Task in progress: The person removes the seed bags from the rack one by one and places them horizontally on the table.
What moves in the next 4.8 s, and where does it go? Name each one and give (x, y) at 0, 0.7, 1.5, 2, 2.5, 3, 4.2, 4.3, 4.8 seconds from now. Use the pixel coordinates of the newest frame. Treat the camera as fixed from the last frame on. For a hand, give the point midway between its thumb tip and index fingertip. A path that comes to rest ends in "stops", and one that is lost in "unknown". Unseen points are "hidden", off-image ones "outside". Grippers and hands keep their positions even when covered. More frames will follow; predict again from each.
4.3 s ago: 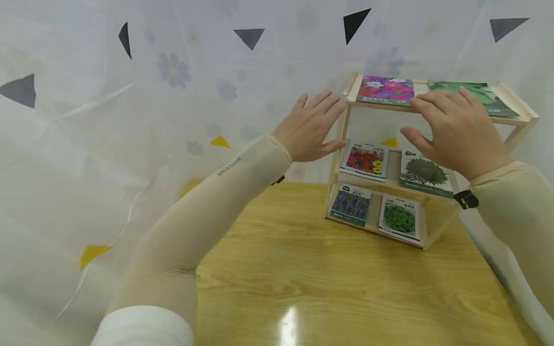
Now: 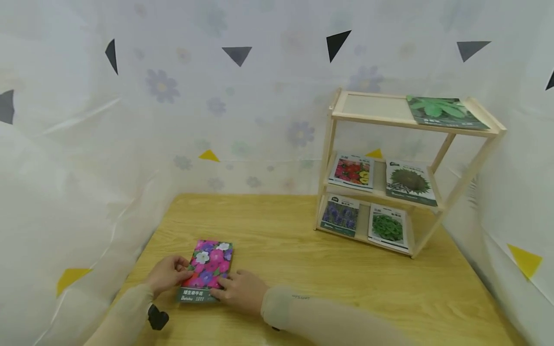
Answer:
pink and purple flower seed bag: (207, 270) (191, 281) (187, 282) (189, 278) (189, 281) (189, 281) (195, 289) stops
left hand: (194, 270) (176, 283) (173, 285) (172, 282) (170, 284) (169, 284) (176, 273) (182, 264) (240, 225)
right hand: (217, 297) (203, 314) (202, 317) (205, 312) (204, 312) (204, 310) (210, 298) (221, 283) (336, 209)

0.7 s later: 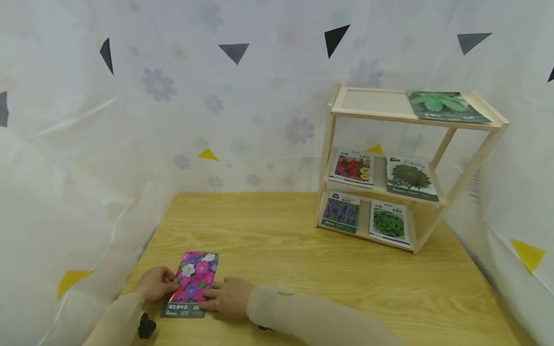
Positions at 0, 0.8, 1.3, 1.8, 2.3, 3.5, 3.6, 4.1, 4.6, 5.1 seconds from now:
left hand: (178, 284) (175, 285) (173, 283) (171, 285) (171, 285) (177, 274) (183, 264) (241, 225) (319, 183) (384, 138)
right hand: (205, 314) (204, 317) (207, 312) (206, 312) (206, 310) (212, 298) (223, 283) (337, 207) (438, 159) (468, 115)

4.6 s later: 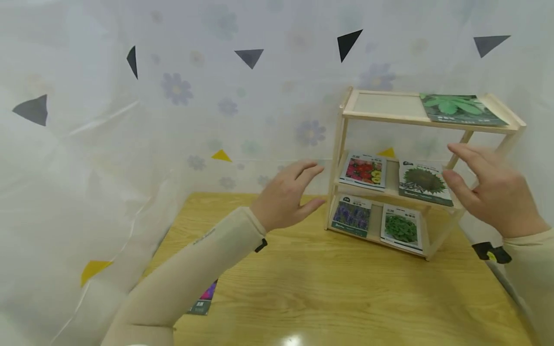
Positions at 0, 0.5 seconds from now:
left hand: (328, 183) (393, 140)
right hand: (450, 161) (482, 116)

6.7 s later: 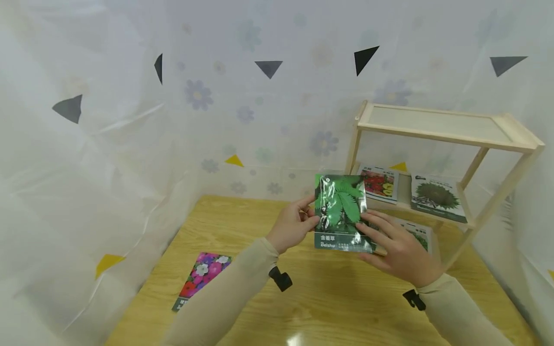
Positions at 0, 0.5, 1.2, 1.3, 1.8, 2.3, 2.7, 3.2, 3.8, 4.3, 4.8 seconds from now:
green leaf seed bag: (342, 212) (311, 232) (288, 244) (286, 247) (274, 261) (270, 274) (267, 276) (263, 278) (258, 277) (257, 277) (255, 274)
left hand: (321, 206) (288, 227) (258, 244) (255, 247) (249, 259) (247, 278) (246, 291) (245, 290) (242, 289) (242, 289) (238, 270)
right hand: (360, 242) (325, 260) (289, 273) (285, 275) (273, 293) (268, 309) (265, 311) (260, 314) (257, 314) (257, 313) (269, 301)

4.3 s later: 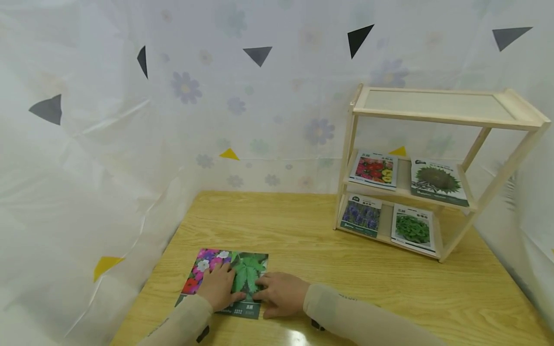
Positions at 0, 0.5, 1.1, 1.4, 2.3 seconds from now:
left hand: (243, 284) (238, 266) (253, 235) (285, 229) (364, 202)
right hand: (259, 308) (270, 296) (338, 249) (371, 227) (398, 190)

